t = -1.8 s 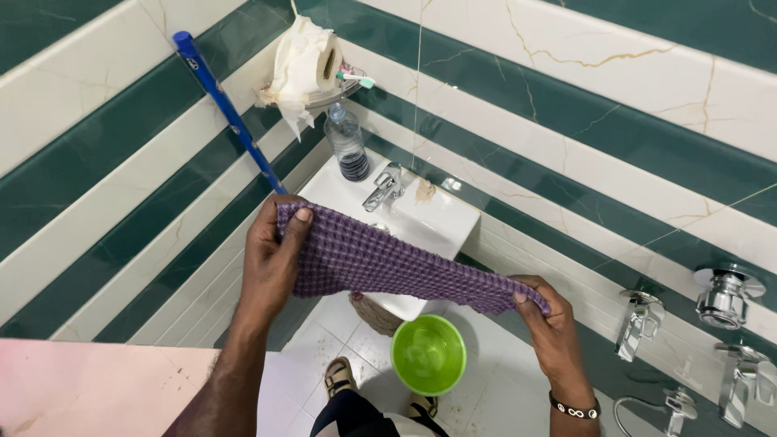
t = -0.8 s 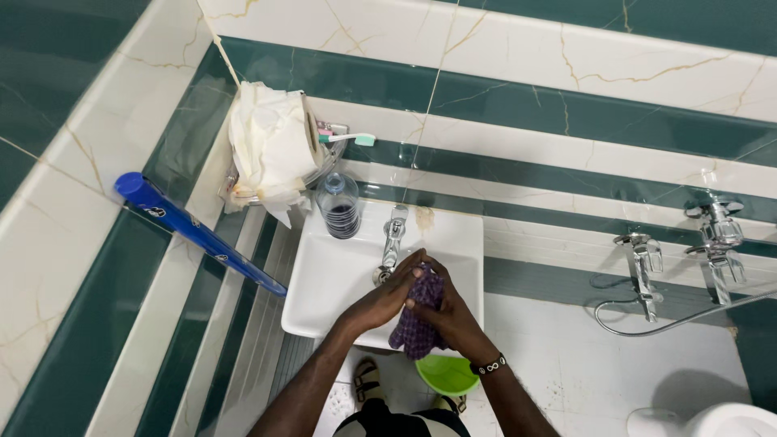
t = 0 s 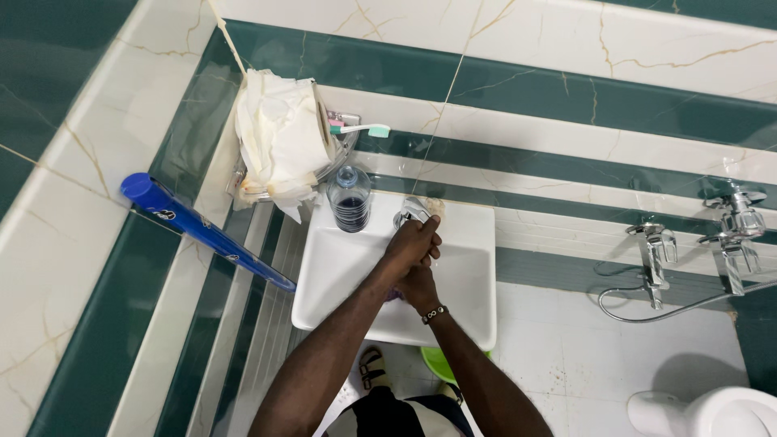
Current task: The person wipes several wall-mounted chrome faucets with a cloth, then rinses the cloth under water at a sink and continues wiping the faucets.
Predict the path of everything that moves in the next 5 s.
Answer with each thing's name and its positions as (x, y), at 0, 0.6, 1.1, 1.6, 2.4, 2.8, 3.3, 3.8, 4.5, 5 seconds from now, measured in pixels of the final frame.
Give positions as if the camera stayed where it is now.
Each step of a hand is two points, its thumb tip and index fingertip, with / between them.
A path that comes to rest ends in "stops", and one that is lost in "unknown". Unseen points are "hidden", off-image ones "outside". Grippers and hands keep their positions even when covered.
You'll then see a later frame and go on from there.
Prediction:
purple checkered cloth: (395, 294) (373, 277) (359, 276) (411, 289) (392, 271) (400, 286) (392, 276) (403, 280) (375, 281) (416, 281)
left hand: (438, 216)/(437, 243) (433, 204)/(448, 222) (369, 289)/(388, 298) (390, 258)/(400, 254) (385, 268)/(385, 258) (386, 260)/(397, 261) (387, 264)/(391, 262) (388, 272)/(401, 271) (357, 262)/(364, 265) (404, 260)/(414, 264)
right hand: (388, 274)/(393, 257) (387, 283)/(389, 268) (372, 266)/(376, 263) (422, 296)/(421, 292) (385, 269)/(393, 254) (393, 261)/(393, 257) (401, 281)/(408, 263) (394, 275)/(404, 270) (374, 290)/(372, 260) (429, 276)/(429, 272)

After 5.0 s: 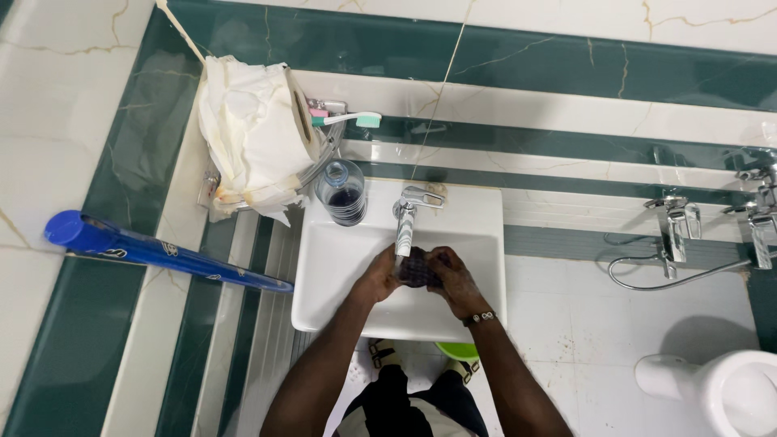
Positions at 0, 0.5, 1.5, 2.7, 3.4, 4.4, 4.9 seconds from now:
purple checkered cloth: (415, 268) (441, 276) (414, 276) (407, 268) (402, 287) (395, 290) (413, 289)
chrome faucet lever handle: (422, 198) (422, 198) (422, 198) (422, 198) (422, 198) (408, 216) (399, 222)
left hand: (402, 245)/(412, 248) (407, 262)/(435, 255) (409, 254)/(418, 259) (398, 256)/(403, 253) (409, 311)/(396, 257) (409, 278)/(413, 283) (427, 283)/(430, 289)
right hand: (428, 265)/(428, 260) (457, 274)/(457, 271) (414, 267)/(420, 264) (401, 269)/(413, 257) (395, 279)/(398, 262) (396, 240)/(413, 237) (430, 295)/(421, 262)

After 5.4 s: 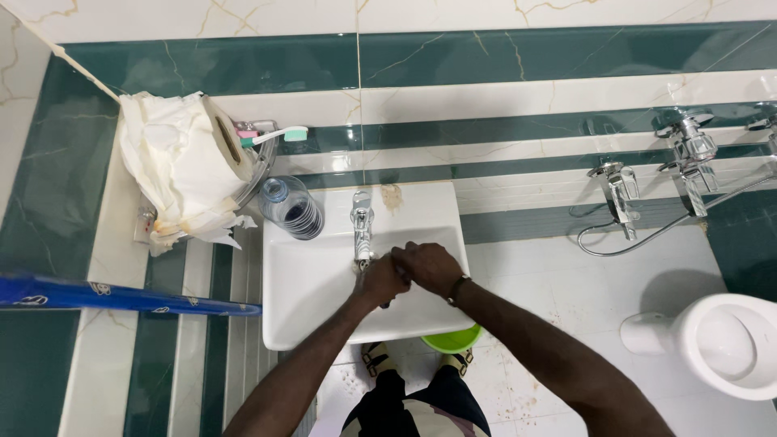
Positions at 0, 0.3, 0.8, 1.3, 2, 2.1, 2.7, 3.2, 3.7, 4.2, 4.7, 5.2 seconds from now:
purple checkered cloth: (402, 269) (416, 266) (427, 272) (423, 321) (422, 265) (410, 255) (466, 330) (442, 293) (426, 267) (414, 249) (489, 347) (447, 292)
left hand: (414, 291)/(404, 287) (407, 273)/(407, 262) (423, 256)/(442, 263) (452, 317)/(447, 322) (420, 277)/(413, 267) (429, 264)/(421, 264) (461, 310)/(487, 337) (449, 303)/(433, 305) (425, 270)/(418, 272) (431, 252)/(433, 258) (512, 353)/(515, 365) (442, 282)/(436, 269)
right hand: (405, 267)/(404, 260) (418, 288)/(423, 264) (435, 300)/(438, 280) (445, 289)/(434, 280) (427, 282)/(429, 259) (435, 273)/(432, 241) (448, 284)/(457, 275) (448, 274)/(446, 264) (423, 257)/(425, 254) (450, 257)/(468, 212) (481, 292)/(489, 294) (439, 257)/(437, 250)

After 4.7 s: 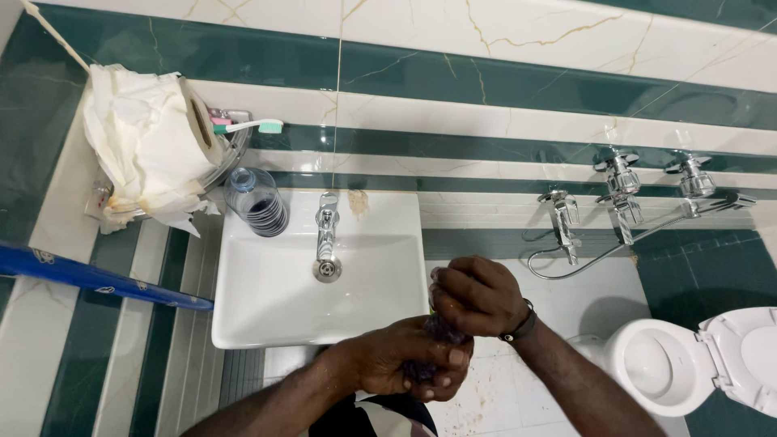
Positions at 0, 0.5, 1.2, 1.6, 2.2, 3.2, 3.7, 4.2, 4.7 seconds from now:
purple checkered cloth: (437, 340) (403, 298) (381, 269) (582, 236) (488, 275) (450, 245) (476, 242) (423, 251) (296, 203)
left hand: (457, 343)/(460, 356) (401, 292)/(395, 279) (380, 267)/(373, 256) (359, 269)/(357, 263) (391, 287)/(393, 286) (376, 224)/(369, 219) (393, 237)/(386, 220) (369, 296)/(369, 293) (301, 256)/(277, 229)
right hand: (432, 290)/(438, 291) (398, 267)/(396, 260) (388, 264)/(392, 264) (538, 241)/(515, 232) (493, 270)/(506, 262) (537, 230)/(513, 214) (505, 188)/(478, 186) (490, 212)/(468, 207) (291, 216)/(289, 190)

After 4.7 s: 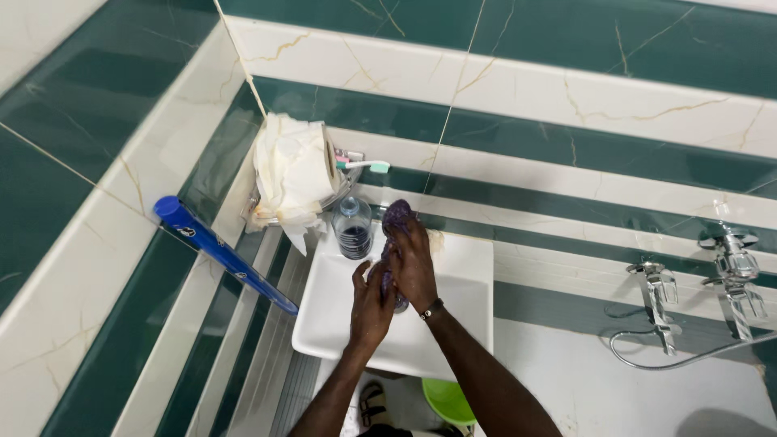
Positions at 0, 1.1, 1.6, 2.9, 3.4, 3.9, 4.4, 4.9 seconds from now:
purple checkered cloth: (395, 237) (419, 269) (423, 248) (499, 381) outside outside outside outside
left hand: (391, 284)/(375, 257) (400, 290)/(400, 263) (402, 280)/(406, 252) (467, 361)/(482, 360) outside outside outside (776, 349)/(765, 345)
right hand: (389, 247)/(391, 225) (418, 293)/(419, 277) (432, 253)/(437, 243) (571, 372)/(549, 378) outside outside outside outside

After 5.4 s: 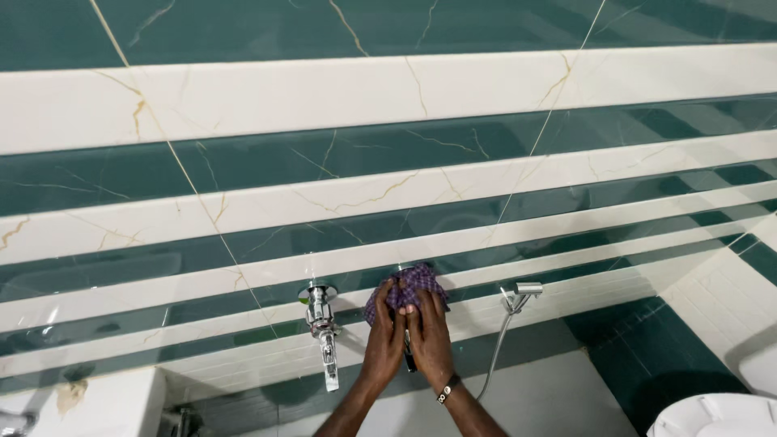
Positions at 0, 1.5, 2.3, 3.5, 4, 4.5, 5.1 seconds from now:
purple checkered cloth: (407, 293) (409, 286) (375, 301) (287, 334) (310, 403) (309, 369) (315, 385)
left hand: (404, 300)/(390, 272) (428, 297)/(404, 277) (382, 321)/(369, 299) (287, 361)/(284, 332) (295, 419)/(293, 393) (303, 387)/(298, 364) (310, 418)/(303, 393)
right hand: (408, 304)/(416, 283) (412, 320)/(418, 285) (378, 322)/(382, 289) (294, 348)/(304, 314) (332, 415)/(333, 388) (316, 391)/(317, 362) (314, 417)/(317, 380)

